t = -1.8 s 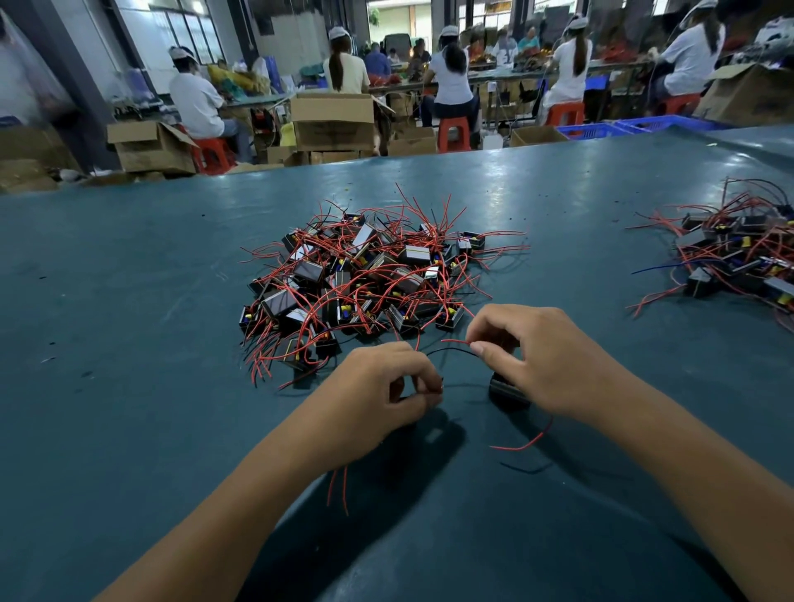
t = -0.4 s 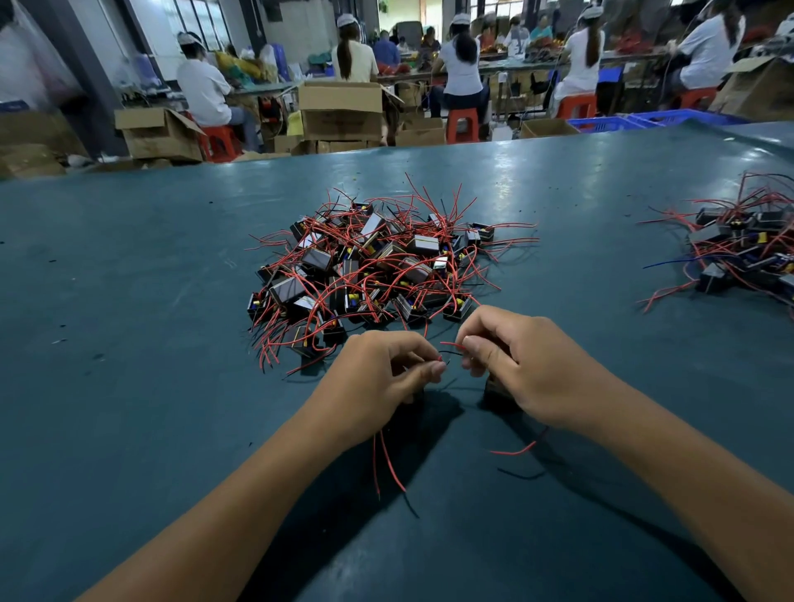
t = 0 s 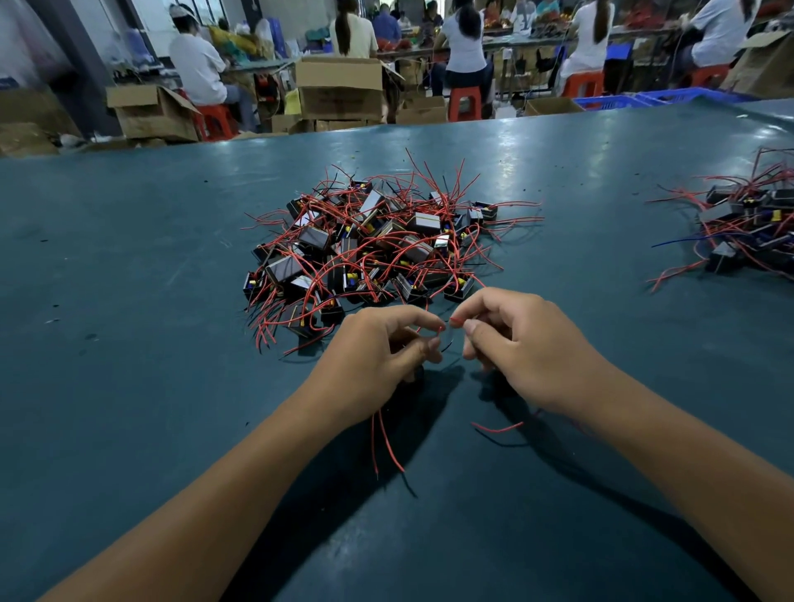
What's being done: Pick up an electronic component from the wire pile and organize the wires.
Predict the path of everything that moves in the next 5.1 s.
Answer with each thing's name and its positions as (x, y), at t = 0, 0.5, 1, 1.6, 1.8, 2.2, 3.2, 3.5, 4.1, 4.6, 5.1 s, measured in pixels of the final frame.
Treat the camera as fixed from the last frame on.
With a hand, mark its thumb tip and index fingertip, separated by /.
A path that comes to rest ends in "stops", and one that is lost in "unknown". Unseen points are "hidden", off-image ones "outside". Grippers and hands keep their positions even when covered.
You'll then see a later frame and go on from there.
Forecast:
small black module with red and black wires: (397, 379) (398, 383) (396, 385) (393, 395) (383, 401) (356, 402) (373, 403) (375, 406) (385, 411) (389, 407) (396, 404)
small black module with red and black wires: (506, 376) (507, 383) (506, 392) (498, 408) (493, 410) (505, 399) (500, 419) (502, 411) (511, 403) stops
left hand: (433, 339)/(441, 331) (443, 347)/(445, 351) (438, 351)/(436, 363) (434, 361)/(427, 373) (427, 366)/(421, 382) (403, 373)/(393, 386) (419, 372)/(417, 381) (428, 368)/(431, 370) (434, 365)/(434, 369) stops
right hand: (467, 319)/(455, 326) (444, 324)/(455, 341) (452, 343)/(459, 354) (455, 355)/(460, 362) (449, 363)/(453, 370) (461, 347)/(460, 358) (438, 366)/(441, 367) (449, 359)/(455, 366) (470, 357)/(475, 364) (450, 354)/(463, 367) (460, 354)/(467, 366)

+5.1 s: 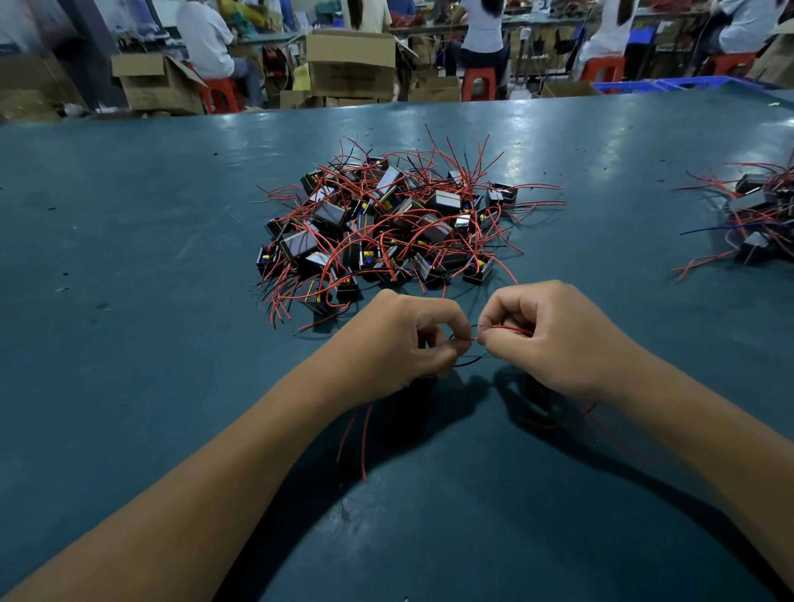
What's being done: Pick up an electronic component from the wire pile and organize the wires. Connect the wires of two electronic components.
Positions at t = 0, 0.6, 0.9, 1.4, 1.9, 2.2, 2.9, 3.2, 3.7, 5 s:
small black module with red and black wires: (538, 390) (537, 382) (539, 387) (539, 398) (541, 392) (540, 395) (537, 393) (538, 397) (553, 379) (532, 407)
left hand: (460, 344)/(458, 347) (460, 343)/(459, 353) (460, 346)/(459, 356) (457, 350)/(459, 357) (458, 346)/(456, 357) stops
right hand: (482, 335)/(491, 347) (484, 349)/(484, 340) (487, 357)/(485, 346) (486, 357)/(486, 354) (482, 353)/(479, 349) (483, 352)/(482, 350) (481, 356)/(480, 350) (483, 356)/(481, 352) (500, 329)/(504, 328) (478, 353)/(483, 350)

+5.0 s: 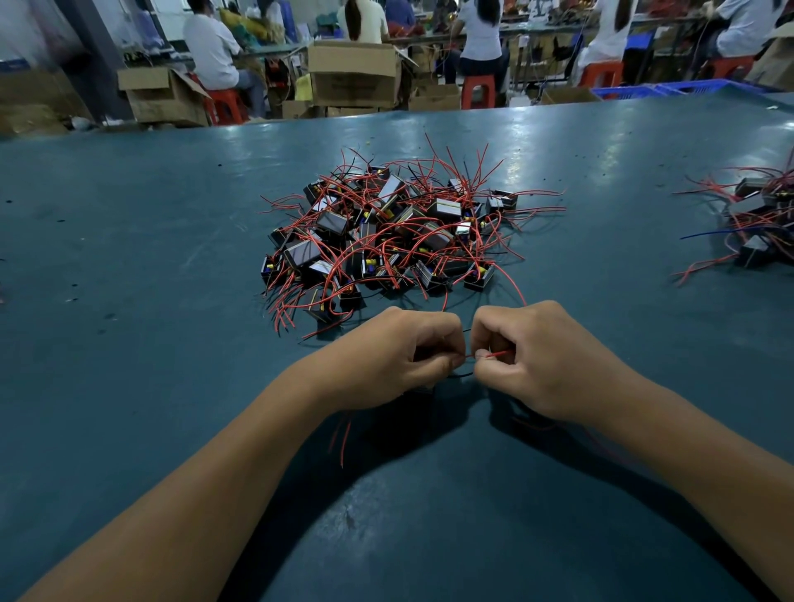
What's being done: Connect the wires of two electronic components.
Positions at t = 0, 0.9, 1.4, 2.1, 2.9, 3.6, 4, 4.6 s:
small black module with red and black wires: (416, 387) (404, 378) (423, 368) (445, 362) stops
small black module with red and black wires: (533, 412) (541, 385) (535, 389) (535, 381) (532, 383) stops
left hand: (454, 357)/(452, 362) (443, 341)/(436, 347) (453, 329)/(442, 338) (458, 322)/(459, 330) (462, 325)/(463, 331) (463, 324)/(462, 331) (463, 327)/(465, 333) (459, 312)/(456, 312)
right hand: (479, 359)/(484, 356) (471, 333)/(481, 328) (469, 316)/(470, 324) (473, 304)/(471, 318) (465, 313)/(470, 316) (473, 307)/(471, 316) (466, 313)/(471, 319) (466, 317)/(471, 326)

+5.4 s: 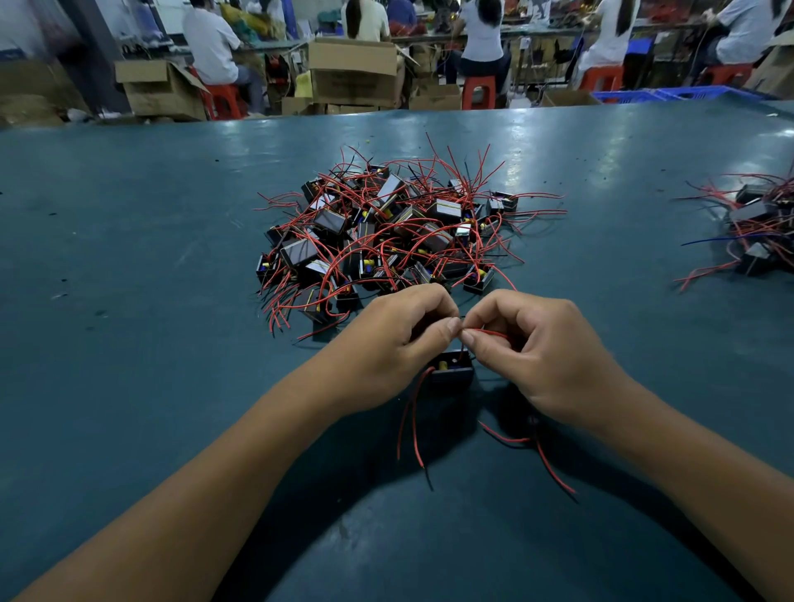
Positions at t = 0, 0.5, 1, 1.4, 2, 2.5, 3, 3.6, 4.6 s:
small black module with red and black wires: (528, 405) (532, 406) (540, 403) (544, 406) (544, 410) (544, 413) (545, 409) (560, 412) (555, 413)
left hand: (458, 322)/(452, 335) (460, 328)/(452, 346) (440, 334)/(443, 327) (462, 335)/(458, 326) (461, 327)/(457, 330) (460, 321)/(452, 346) (448, 317)/(441, 337) (467, 316)/(462, 316) (458, 326)/(461, 326)
right hand: (460, 336)/(468, 344) (458, 343)/(467, 348) (467, 337)/(475, 341) (467, 338)/(473, 342) (468, 338)/(475, 341) (465, 337)/(468, 340) (468, 335)/(471, 337) (478, 331)/(483, 337) (474, 334)/(479, 339)

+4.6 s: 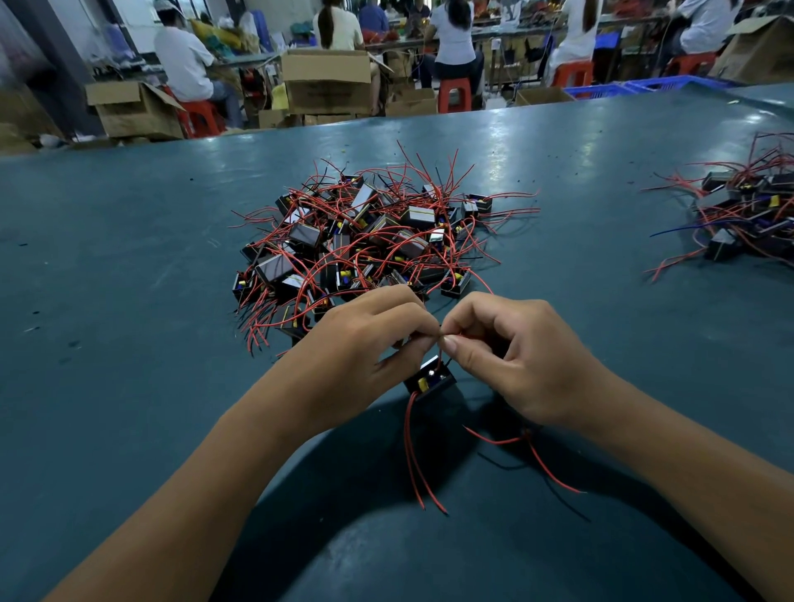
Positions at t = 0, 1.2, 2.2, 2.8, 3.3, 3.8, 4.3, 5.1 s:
small black module with red and black wires: (428, 379) (431, 379) (432, 380) (409, 387) (414, 379) (417, 385) stops
small black module with red and black wires: (526, 417) (525, 417) (524, 415) (516, 386) (521, 376) (553, 403) (549, 404) (536, 410)
left hand: (425, 334)/(430, 334) (429, 344)/(427, 361) (426, 352)/(435, 351) (438, 368)/(430, 369) (430, 344)/(424, 352) (439, 348)/(437, 352) stops
right hand: (442, 341)/(447, 347) (440, 349)/(442, 351) (445, 336)/(450, 341) (456, 346)/(464, 353) (461, 335)/(470, 330) (471, 339)/(473, 344) (470, 317)/(463, 329) (441, 333)/(446, 336)

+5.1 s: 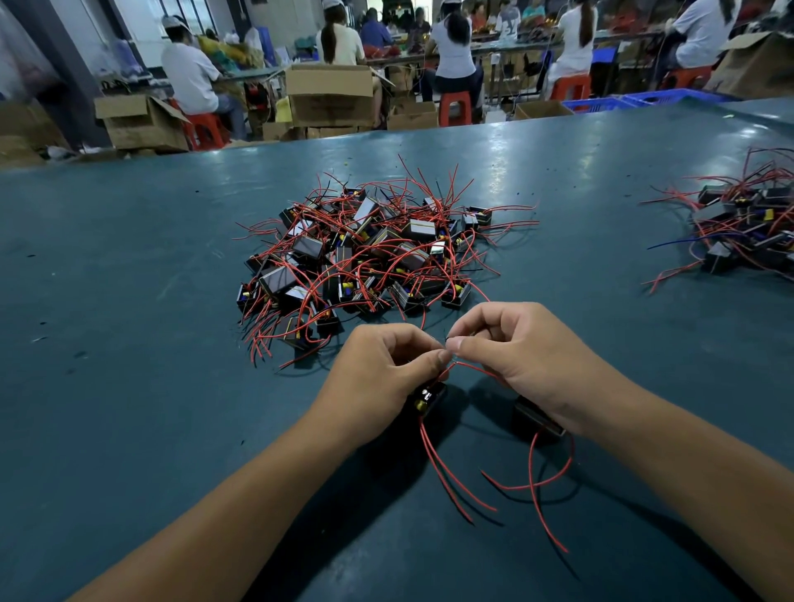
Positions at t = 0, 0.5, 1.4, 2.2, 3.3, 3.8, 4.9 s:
left hand: (447, 355)/(445, 362) (448, 356)/(447, 365) (430, 333)/(433, 332) (426, 348)/(431, 341) (425, 334)/(422, 340) (437, 345)/(434, 339) (433, 341)/(430, 366)

